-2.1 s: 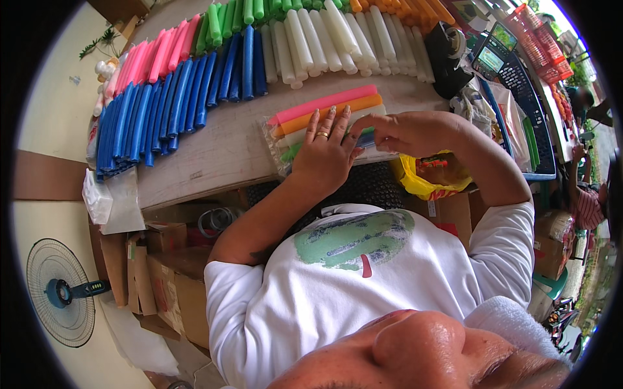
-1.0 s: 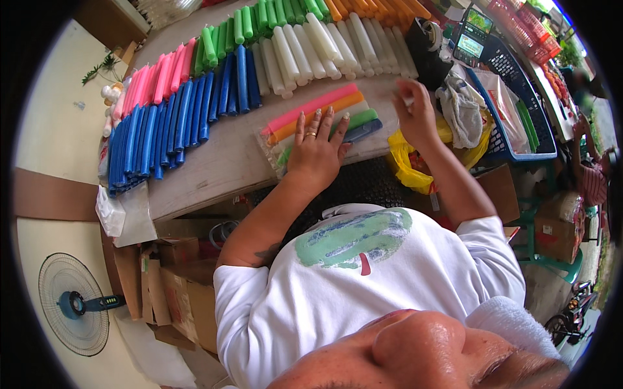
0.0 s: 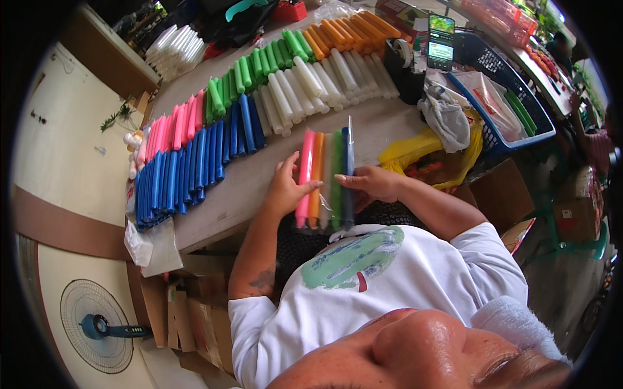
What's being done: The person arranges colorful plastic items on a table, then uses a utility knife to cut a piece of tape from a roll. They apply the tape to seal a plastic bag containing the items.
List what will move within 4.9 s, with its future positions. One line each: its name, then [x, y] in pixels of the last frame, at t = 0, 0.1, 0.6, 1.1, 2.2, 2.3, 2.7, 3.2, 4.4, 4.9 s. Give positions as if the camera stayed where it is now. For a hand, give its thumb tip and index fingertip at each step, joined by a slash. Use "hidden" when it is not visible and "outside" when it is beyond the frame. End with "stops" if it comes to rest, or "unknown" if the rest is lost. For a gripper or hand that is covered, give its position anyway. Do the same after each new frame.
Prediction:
clear bag of five colored candles: [325, 180] [319, 171] [316, 165] [313, 166] [312, 170] [312, 170] [312, 170] [312, 170] [312, 170] [315, 159]
left hand: [317, 183]/[296, 153] [310, 172]/[298, 147] [308, 164]/[294, 138] [307, 180]/[292, 157] [275, 175]/[268, 167] [276, 175]/[269, 167] [277, 176]/[270, 168] [277, 176]/[270, 167] [381, 79]/[390, 57] [321, 201]/[301, 166]
right hand: [338, 176]/[338, 190] [338, 174]/[343, 188] [411, 67]/[416, 75] [407, 42]/[409, 47] [418, 65]/[418, 71] [420, 66]/[419, 71] [423, 75]/[422, 77] [423, 80]/[420, 84] [433, 93]/[431, 90] [344, 197]/[338, 189]

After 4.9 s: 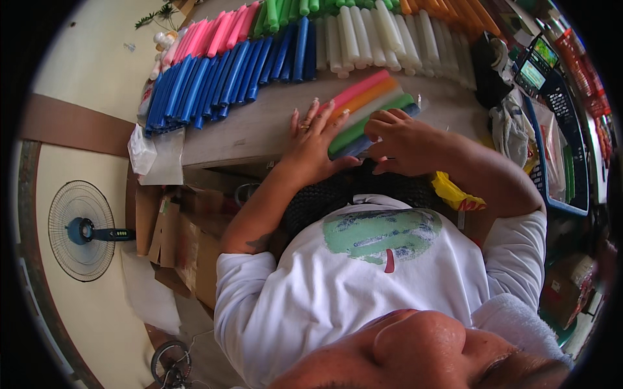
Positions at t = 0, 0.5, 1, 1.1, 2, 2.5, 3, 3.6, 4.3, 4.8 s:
clear bag of five colored candles: [365, 115] [357, 124] [359, 118] [353, 120] stops
beige tape dispenser hub: [498, 55] [498, 55] [498, 55] [498, 55] [500, 47] [494, 37] [349, 107] [369, 92] [453, 99] [446, 98]
empty white tape core: [498, 53] [498, 53] [498, 53] [498, 53] [499, 45] [491, 37] [348, 106] [377, 86] [497, 170] hidden
left hand: [355, 162]/[347, 116] [332, 145]/[337, 119] [335, 146]/[336, 119] [329, 142]/[326, 114] [275, 147]/[265, 128] [273, 131]/[263, 105] [332, 85]/[342, 86] [393, 108]/[365, 54] [444, 122]/[464, 92] [268, 88]/[255, 59]
right hand: [382, 169]/[380, 158] [376, 150]/[378, 134] [376, 114]/[378, 99] [388, 99]/[394, 91] [493, 39]/[502, 46] [505, 42]/[510, 36] [373, 111]/[368, 103] [388, 108]/[393, 96] [483, 188]/[483, 175] [464, 158]/[462, 146]

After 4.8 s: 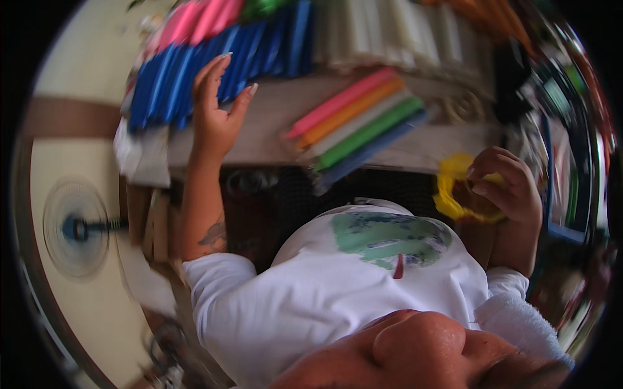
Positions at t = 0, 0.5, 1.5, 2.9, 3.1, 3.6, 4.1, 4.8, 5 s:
shiny red plastic wrapper: hidden hidden [238, 167] [305, 130] [304, 124] [266, 133] [273, 136] [280, 123] [284, 122]
left hand: [255, 89]/[237, 56] [234, 119]/[209, 108] [250, 158]/[250, 162] [347, 142]/[349, 143] [346, 134]/[348, 135] [313, 129]/[314, 123] [295, 134]/[288, 149] [324, 114]/[329, 114] [331, 111]/[335, 111]
right hand: [473, 189]/[474, 174] [446, 124]/[436, 104] [332, 232]/[318, 213] [272, 180]/[263, 177] [274, 177]/[263, 174] [272, 182]/[259, 179] stops

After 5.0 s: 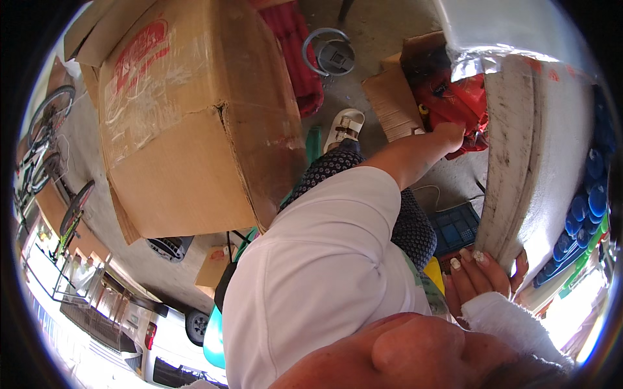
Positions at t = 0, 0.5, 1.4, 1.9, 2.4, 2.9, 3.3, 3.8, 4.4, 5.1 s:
small open cardboard box: [433, 95] [433, 95] [433, 106] [427, 112] [405, 107] [411, 100] stops
shiny red plastic wrapper: [467, 122] [471, 127] [432, 156] stops
left hand: [460, 132]/[458, 132] [460, 127]/[456, 119] [422, 71]/[411, 66] [405, 83]/[390, 79] [370, 112]/[365, 117] [407, 62]/[391, 57] [411, 87]/[405, 76] [428, 121]/[413, 105] [404, 98]/[401, 88] [403, 93]/[391, 82]
right hand: [450, 274]/[455, 265] [455, 272]/[460, 263] [453, 268]/[458, 260] [465, 252]/[467, 256] [462, 252]/[466, 250] [458, 257]/[465, 249] unknown

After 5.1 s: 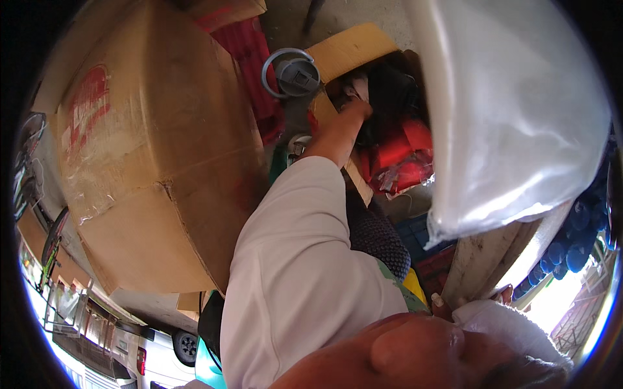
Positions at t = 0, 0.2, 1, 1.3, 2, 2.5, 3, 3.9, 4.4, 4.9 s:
yellowish clear tape roll: hidden hidden hidden hidden hidden [381, 120] [373, 316] [386, 303] [382, 301] [396, 308]
spare yellowish tape rolls: hidden hidden hidden hidden hidden [372, 110] [367, 314] [377, 160] hidden hidden
crumpled pale plastic bag: [354, 89] [374, 97] hidden hidden hidden hidden hidden hidden hidden hidden
left hand: [369, 103]/[355, 92] [386, 113]/[371, 98] [365, 103]/[349, 92] [358, 100]/[343, 93] [359, 89]/[349, 89] [389, 118]/[385, 113] [371, 315]/[376, 304] [381, 168]/[383, 139] [311, 197]/[308, 161] [356, 219]/[366, 198]

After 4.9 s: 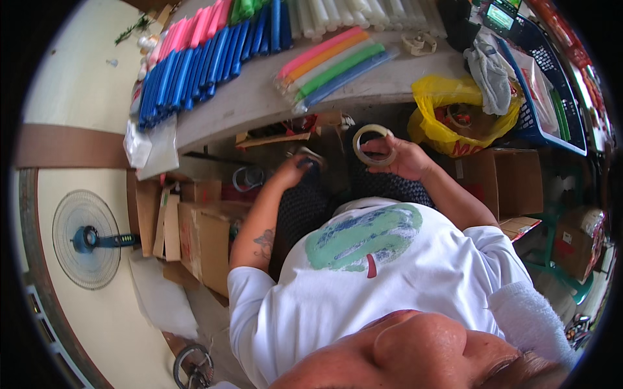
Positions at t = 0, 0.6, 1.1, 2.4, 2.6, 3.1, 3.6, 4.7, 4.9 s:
beige tape dispenser hub: [419, 44] [419, 44] [419, 44] [419, 44] [416, 46] [368, 78] [366, 83] [361, 66] [359, 67]
yellowish clear tape roll: [375, 146] [380, 143] [385, 140] [355, 74] [343, 72] [353, 74] [354, 80] [354, 66] [352, 68]
left hand: [311, 167]/[308, 157] [343, 191]/[347, 182] [355, 161]/[357, 151] [326, 60]/[351, 46] [308, 51]/[343, 39] [325, 49]/[354, 34] [338, 62]/[360, 37] [364, 83]/[345, 37] [367, 92]/[353, 41]
right hand: [389, 134]/[366, 140] [348, 146]/[343, 143] [393, 143]/[384, 137] [392, 56]/[393, 39] [405, 50]/[411, 34] [368, 102]/[370, 57] [358, 116]/[363, 61] [358, 91]/[358, 43] [363, 87]/[361, 39]

